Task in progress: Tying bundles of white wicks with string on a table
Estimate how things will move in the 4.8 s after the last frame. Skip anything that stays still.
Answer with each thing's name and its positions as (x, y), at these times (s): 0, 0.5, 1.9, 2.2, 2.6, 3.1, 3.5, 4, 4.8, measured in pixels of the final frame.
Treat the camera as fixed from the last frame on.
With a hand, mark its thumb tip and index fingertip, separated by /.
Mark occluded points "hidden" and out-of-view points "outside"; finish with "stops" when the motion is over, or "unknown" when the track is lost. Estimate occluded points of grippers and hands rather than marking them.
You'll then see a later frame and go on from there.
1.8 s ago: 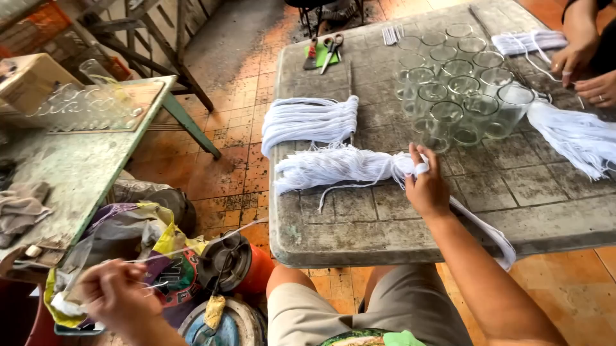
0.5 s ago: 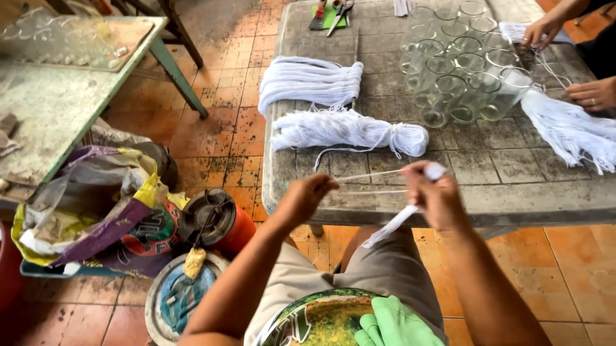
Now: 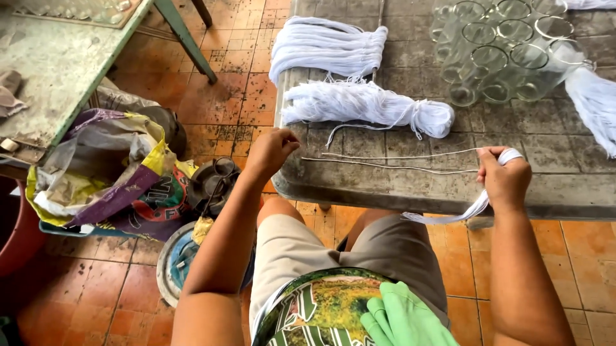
small bunch of knotted white wicks: (476, 207) (472, 210) (548, 167) (427, 184) (432, 188) (377, 213) (421, 195) (399, 211) (539, 200)
single white wick string: (404, 159) (404, 159) (407, 158) (350, 163) (382, 176) (362, 173) (381, 188) (384, 188) (465, 192)
left hand: (298, 144)/(296, 144) (324, 149)/(318, 149) (312, 159)/(307, 133) (392, 179)/(399, 162) (379, 180)/(378, 178) (368, 175)/(366, 170) (379, 190)/(377, 187) (380, 190)/(378, 185) (394, 172)/(397, 165)
right hand: (482, 148)/(483, 154) (479, 150)/(478, 154) (503, 152)/(507, 155) (396, 174)/(394, 177) (395, 178)/(395, 173) (378, 183)/(379, 179) (389, 184)/(389, 182) (412, 189)/(402, 190) outside

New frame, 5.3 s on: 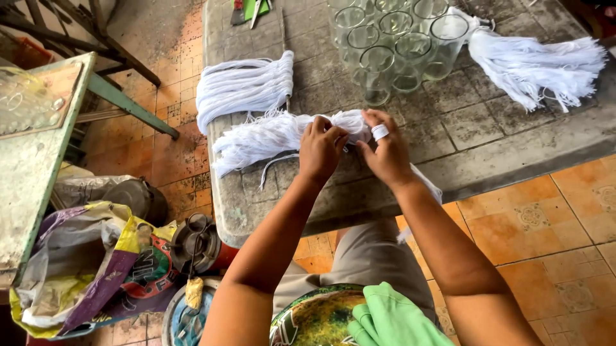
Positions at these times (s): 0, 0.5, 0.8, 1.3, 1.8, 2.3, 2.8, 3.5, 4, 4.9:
small bunch of knotted white wicks: (424, 180) (418, 175) (408, 178) (380, 130) (321, 227) (373, 204) (406, 206) (398, 209) (402, 196) (307, 194)
single white wick string: hidden (327, 148) (147, 182) (93, 278) (202, 223) (304, 174) (328, 176) (312, 178) (318, 172) (222, 206)
left hand: (345, 137)/(342, 135) (329, 170)/(326, 166) (113, 198)/(107, 204) (149, 222)/(159, 217) (276, 196)/(280, 188) (245, 199)/(246, 201) (222, 199)/(220, 197) (237, 201)/(235, 201) (229, 201)/(231, 200) (272, 185)/(290, 179)
right hand: (358, 143)/(363, 111) (350, 142)/(343, 117) (332, 146)/(340, 119) (351, 125)/(361, 107) (304, 209)/(306, 204) (361, 157)/(364, 158) (396, 144)/(399, 147) (380, 149)/(382, 152) (391, 143)/(392, 140) (284, 196)/(272, 167)

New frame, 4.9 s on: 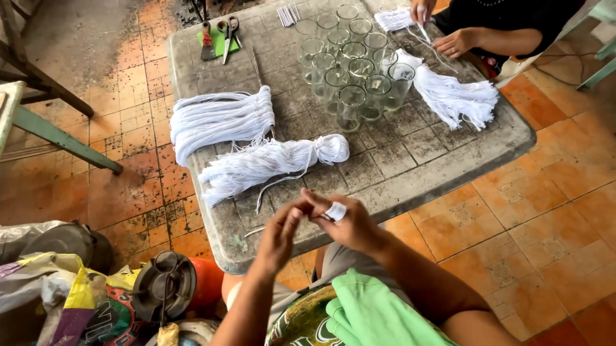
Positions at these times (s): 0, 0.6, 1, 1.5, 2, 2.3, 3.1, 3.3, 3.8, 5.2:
small bunch of knotted white wicks: (335, 211) (334, 205) (320, 243) (339, 207) (326, 223) (317, 243) (414, 180) (405, 179) (399, 179) (395, 180)
single white wick string: (256, 231) (308, 218) (299, 215) (310, 219) (311, 216) (291, 227) hidden hidden hidden hidden
single white wick string: hidden hidden hidden hidden hidden hidden hidden hidden (311, 175) (114, 313)
left hand: (299, 207)/(310, 201) (306, 220)/(306, 220) (306, 214)/(303, 216) (310, 221)/(307, 221) (308, 221)/(305, 216) (313, 219)/(313, 215) (328, 166)/(327, 161) (332, 162)/(332, 157) (306, 191)/(306, 190) (58, 312)/(65, 295)
right hand: (312, 215)/(305, 191) (317, 210)/(314, 210) (312, 216)/(312, 212) (313, 212)/(311, 211) (332, 203)/(330, 210) (303, 275)/(292, 231) (364, 147)/(377, 125) (348, 155)/(355, 134) (334, 168)/(328, 152) (342, 157)/(342, 136)

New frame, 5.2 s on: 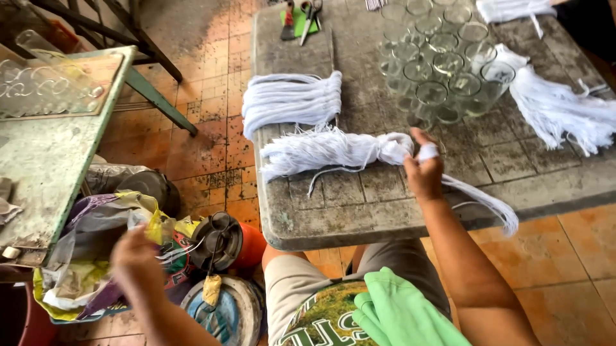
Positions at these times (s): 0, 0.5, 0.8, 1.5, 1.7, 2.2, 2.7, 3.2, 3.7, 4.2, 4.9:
small bunch of knotted white wicks: (467, 189) (420, 219) (429, 221) (431, 203) (428, 204) (429, 205) (433, 200) (464, 204) (451, 205) (477, 253) (415, 227)
single white wick string: (178, 254) (274, 217) (340, 219) (369, 194) (377, 193) (374, 194) (379, 191) (391, 193) (385, 212) (402, 220) (369, 222)
left hand: (139, 241)/(146, 229) (353, 207)/(362, 206) (334, 208)/(331, 204) (288, 205)/(289, 208) (282, 203)/(280, 202) (302, 205)/(297, 205) (300, 200)/(301, 204) (309, 211)/(304, 198) (337, 187)/(339, 151) (203, 141)/(185, 151) (360, 211)/(378, 189)
right hand: (410, 154)/(414, 132) (352, 215)/(353, 205) (360, 213)/(362, 215) (447, 166)/(448, 168) (449, 164)/(450, 168) (447, 166)/(447, 170) (454, 164)/(458, 168) (497, 181)/(496, 177) (467, 181)/(469, 182) (493, 200)/(499, 199) (387, 224)/(391, 221)

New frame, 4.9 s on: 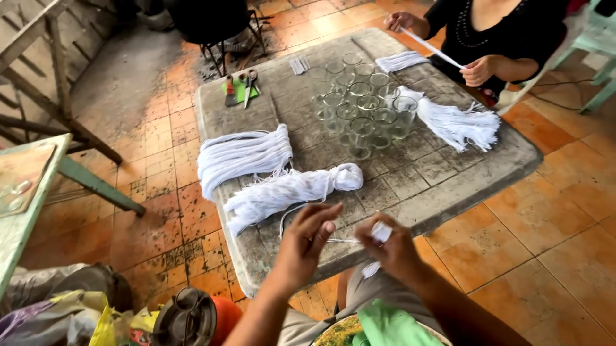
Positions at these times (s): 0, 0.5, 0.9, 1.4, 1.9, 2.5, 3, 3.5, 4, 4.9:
small bunch of knotted white wicks: (380, 234) (351, 249) (389, 236) (364, 264) (366, 245) (369, 282) (389, 285) (402, 277) (466, 204) (421, 197)
single white wick string: (342, 240) (325, 272) (363, 231) (341, 250) (334, 252) (346, 263) (372, 276) hidden hidden hidden
left hand: (332, 224)/(342, 204) (330, 258)/(332, 238) (361, 236)/(358, 238) (367, 254)/(373, 248) (327, 256)/(327, 255) (345, 271)/(340, 265) (366, 281)/(364, 270) (388, 272)/(389, 269) (390, 270)/(393, 253) (343, 185)/(340, 180)
right hand: (358, 237)/(360, 234) (328, 258)/(324, 255) (374, 230)/(373, 229) (351, 245)/(350, 247) (341, 261)/(340, 259) (351, 268)/(354, 263) (403, 262)/(397, 269) (363, 286)/(388, 238) (531, 171)/(534, 153) (360, 180)/(360, 167)

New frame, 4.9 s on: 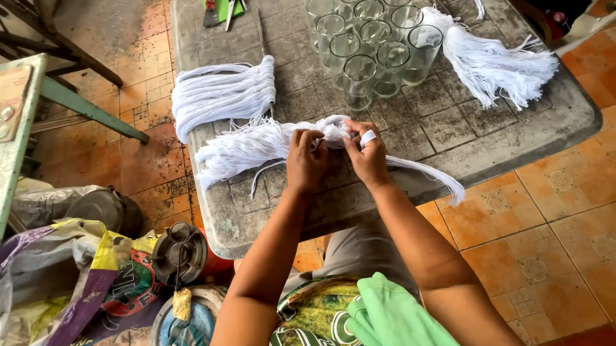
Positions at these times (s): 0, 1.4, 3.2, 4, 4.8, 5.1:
small bunch of knotted white wicks: (416, 167) (399, 165) (396, 195) (308, 240) (399, 197) (397, 197)
left hand: (325, 142)/(321, 136) (315, 140)/(314, 135) (143, 286)/(141, 286) (288, 260)/(290, 232) (258, 202)/(263, 199) (247, 212)/(251, 209)
right hand: (346, 138)/(346, 122) (327, 137)/(324, 135) (325, 175)/(338, 151) (288, 251)/(288, 248) (386, 141)/(386, 143) (391, 140)/(390, 141)

